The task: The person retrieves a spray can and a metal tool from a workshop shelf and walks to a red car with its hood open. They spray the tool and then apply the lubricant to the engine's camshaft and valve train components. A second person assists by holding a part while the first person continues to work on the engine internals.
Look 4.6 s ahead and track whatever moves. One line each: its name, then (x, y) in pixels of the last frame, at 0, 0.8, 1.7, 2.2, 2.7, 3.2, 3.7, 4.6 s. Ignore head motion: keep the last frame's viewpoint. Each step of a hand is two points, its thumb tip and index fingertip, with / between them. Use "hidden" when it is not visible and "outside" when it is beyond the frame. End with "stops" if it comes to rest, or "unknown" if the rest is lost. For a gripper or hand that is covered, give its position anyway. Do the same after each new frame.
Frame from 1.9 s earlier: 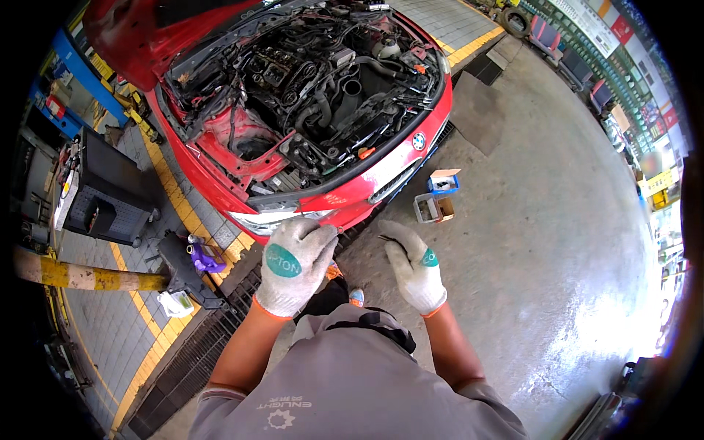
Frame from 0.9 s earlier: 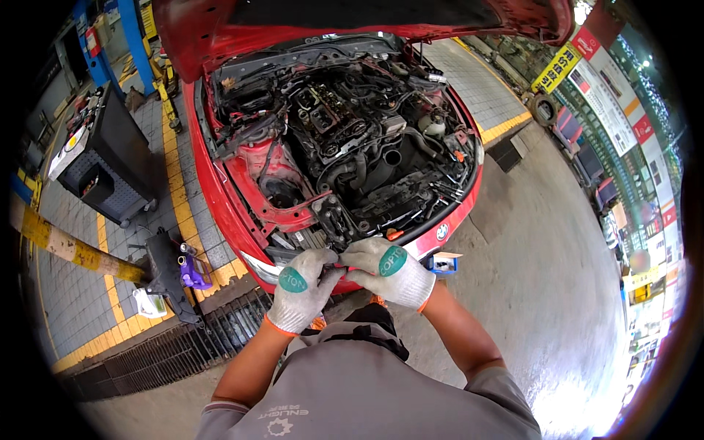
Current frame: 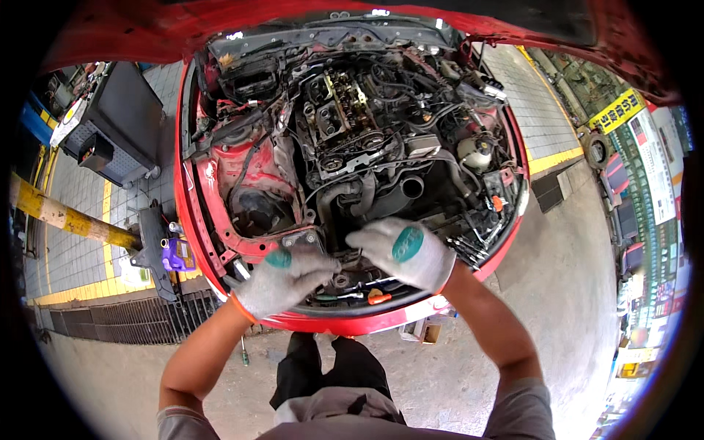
small dark metal ring clip: (350, 246) (334, 75) (337, 83) hidden hidden hidden hidden hidden
left hand: (329, 278)/(332, 268) (324, 86)/(323, 85) (332, 97)/(331, 96) (333, 99)/(331, 97) (333, 99)/(331, 98) (333, 98)/(333, 96) (331, 101)/(331, 99) (329, 97)/(325, 99)
right hand: (367, 254)/(354, 238) (343, 80)/(337, 77) (345, 82)/(340, 81) (345, 81)/(340, 81) (349, 79)/(349, 78) (359, 81)/(353, 78) (356, 82)/(353, 81) (344, 80)/(347, 78)

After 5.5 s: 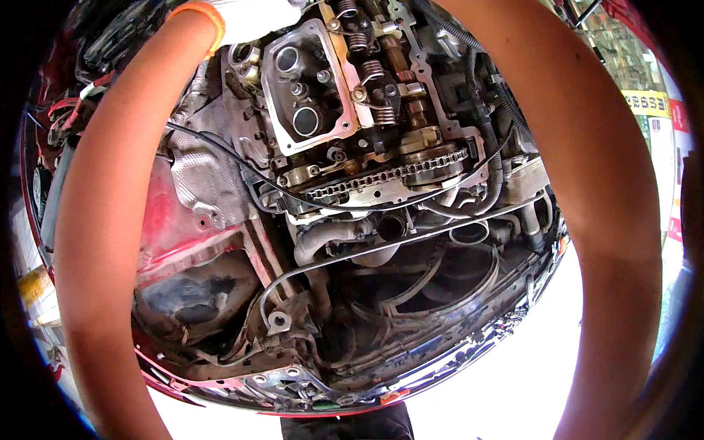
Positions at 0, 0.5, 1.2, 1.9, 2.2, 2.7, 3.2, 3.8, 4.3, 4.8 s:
thin metal pick tool: (316, 3) outside outside outside outside (320, 6) stops
left hand: (294, 10)/(281, 11) (298, 4)/(291, 5) (310, 9)/(308, 5) (313, 9)/(315, 2) (316, 8)/(316, 4) outside (115, 90)/(117, 65) (145, 167)/(144, 152) (147, 159)/(146, 148) (149, 156)/(146, 145)

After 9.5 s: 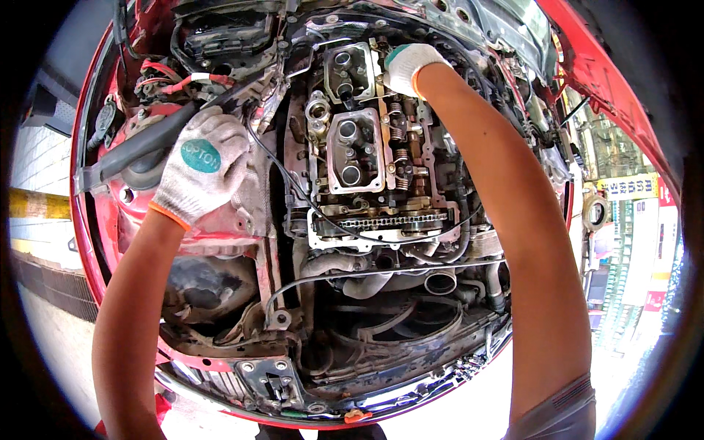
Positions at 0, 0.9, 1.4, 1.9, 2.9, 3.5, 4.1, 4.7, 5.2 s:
left hand: (243, 160)/(242, 150) (240, 159)/(242, 151) (245, 158)/(246, 148) (236, 159)/(240, 149) (236, 154)/(240, 146) (232, 153)/(236, 147) (233, 156)/(235, 147) (226, 157)/(231, 148) (232, 154)/(235, 147)
right hand: (387, 76)/(398, 74) (388, 80)/(390, 78) (396, 89)/(383, 76) (371, 80)/(378, 78) (381, 79)/(387, 68) (376, 74)/(392, 66) (374, 70)/(387, 65) (433, 89)/(421, 72) (413, 68)/(408, 65)

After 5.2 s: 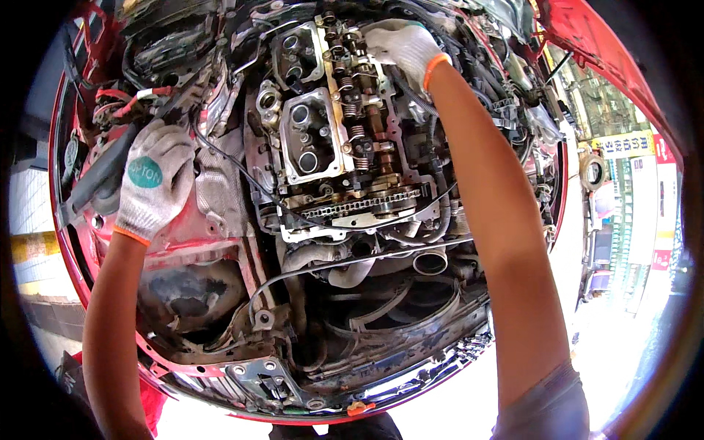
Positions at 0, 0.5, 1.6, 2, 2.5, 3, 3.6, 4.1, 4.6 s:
left hand: (186, 161)/(187, 154) (187, 165)/(188, 155) (224, 150)/(217, 139) (356, 337)/(345, 318) outside outside unknown
right hand: (370, 39)/(364, 36) (387, 73)/(385, 67) unknown

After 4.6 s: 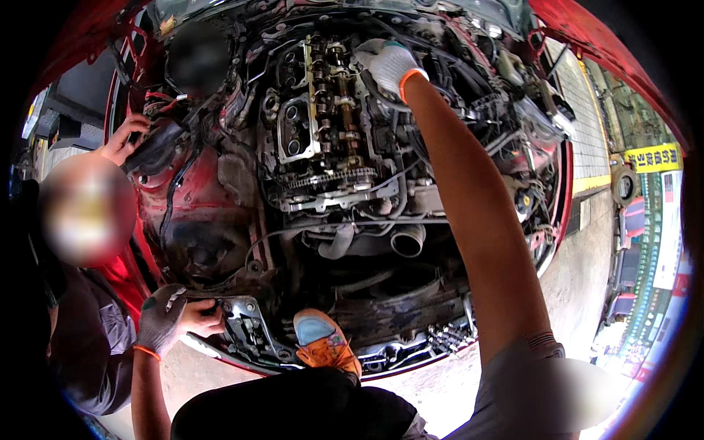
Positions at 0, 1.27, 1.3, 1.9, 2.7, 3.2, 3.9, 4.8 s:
left hand: (179, 300)/(179, 292) (223, 295)/(225, 287) (225, 295)/(226, 288) (232, 285)/(234, 275) (246, 233)/(245, 222) (258, 194)/(258, 185) (299, 87)/(300, 81) (298, 91)/(300, 82)
right hand: (356, 61)/(359, 54) (346, 66)/(350, 64) (346, 66)/(349, 63) (333, 68)/(333, 62) (330, 68)/(332, 65) (336, 70)/(334, 67) (331, 68)/(327, 68) (328, 67)/(332, 66)

